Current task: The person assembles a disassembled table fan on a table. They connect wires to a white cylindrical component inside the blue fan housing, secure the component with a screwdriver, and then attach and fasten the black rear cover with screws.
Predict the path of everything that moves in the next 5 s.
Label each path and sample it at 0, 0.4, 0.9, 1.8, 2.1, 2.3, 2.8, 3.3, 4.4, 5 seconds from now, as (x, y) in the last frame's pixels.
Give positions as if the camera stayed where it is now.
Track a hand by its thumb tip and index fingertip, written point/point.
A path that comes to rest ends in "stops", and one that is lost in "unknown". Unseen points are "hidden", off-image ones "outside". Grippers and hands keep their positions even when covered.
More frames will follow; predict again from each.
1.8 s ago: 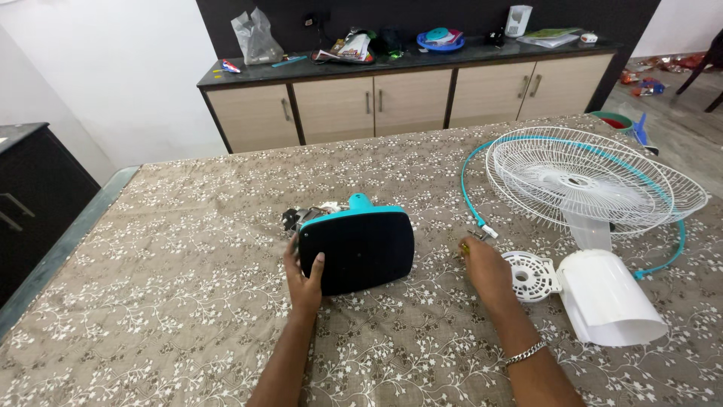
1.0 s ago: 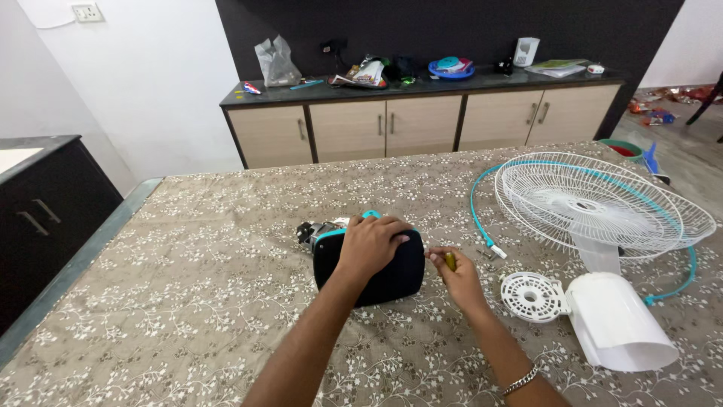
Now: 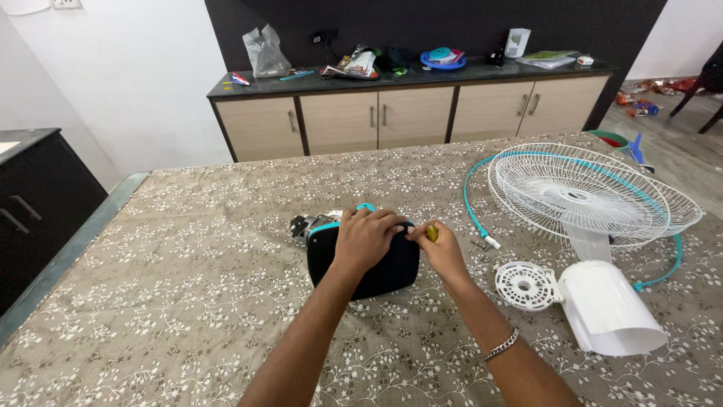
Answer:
yellow screwdriver: (432, 232) (431, 233) (438, 236) (434, 261) (432, 263) (432, 263) (427, 252) (425, 241) (416, 244) (413, 244)
right hand: (412, 229)/(414, 234) (411, 228)/(414, 234) (424, 230)/(422, 234) (426, 260)/(431, 254) (420, 260)/(428, 255) (421, 260)/(429, 255) (415, 252)/(427, 246) (426, 253)/(434, 232) (420, 265)/(419, 256) (410, 269)/(407, 263)

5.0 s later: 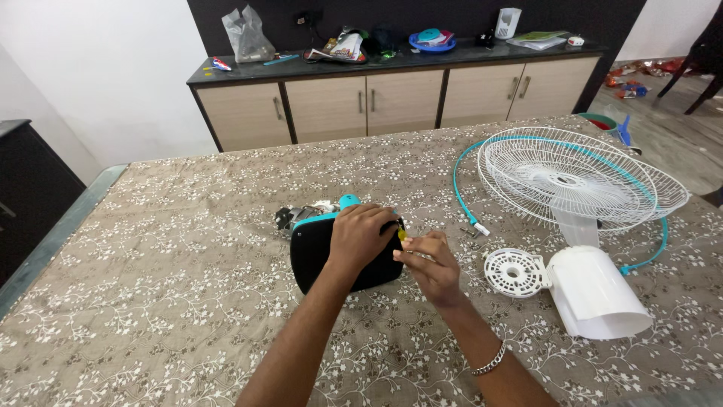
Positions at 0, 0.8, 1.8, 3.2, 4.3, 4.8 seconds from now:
right hand: (399, 259)/(397, 255) (408, 260)/(406, 247) (407, 259)/(409, 252) (405, 262)/(403, 255) (415, 253)/(408, 248) (423, 250)/(419, 238)

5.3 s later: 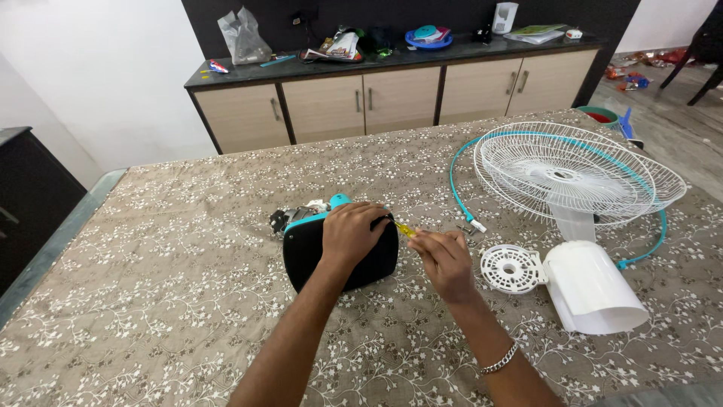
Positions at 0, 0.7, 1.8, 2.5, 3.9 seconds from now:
yellow screwdriver: (404, 230) (393, 225) (395, 223) (407, 233) (447, 244)
left hand: (386, 220)/(384, 213) (350, 237)/(350, 202) (355, 235)/(353, 203) (356, 236)/(355, 205) (307, 282)/(296, 265)
right hand: (410, 246)/(414, 238) (401, 242)/(403, 226) (403, 232)/(409, 248) (413, 228)/(396, 236) (446, 254)/(449, 250)

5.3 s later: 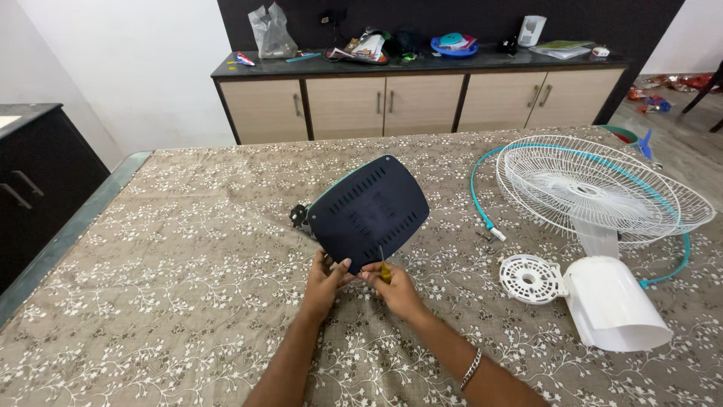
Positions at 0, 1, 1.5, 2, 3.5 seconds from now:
yellow screwdriver: (384, 270) (383, 271) (378, 275) (367, 279) (355, 280)
right hand: (365, 274)/(362, 271) (362, 273)/(364, 275) (363, 275)/(366, 272) (360, 280)/(364, 270) (354, 286)/(363, 272)

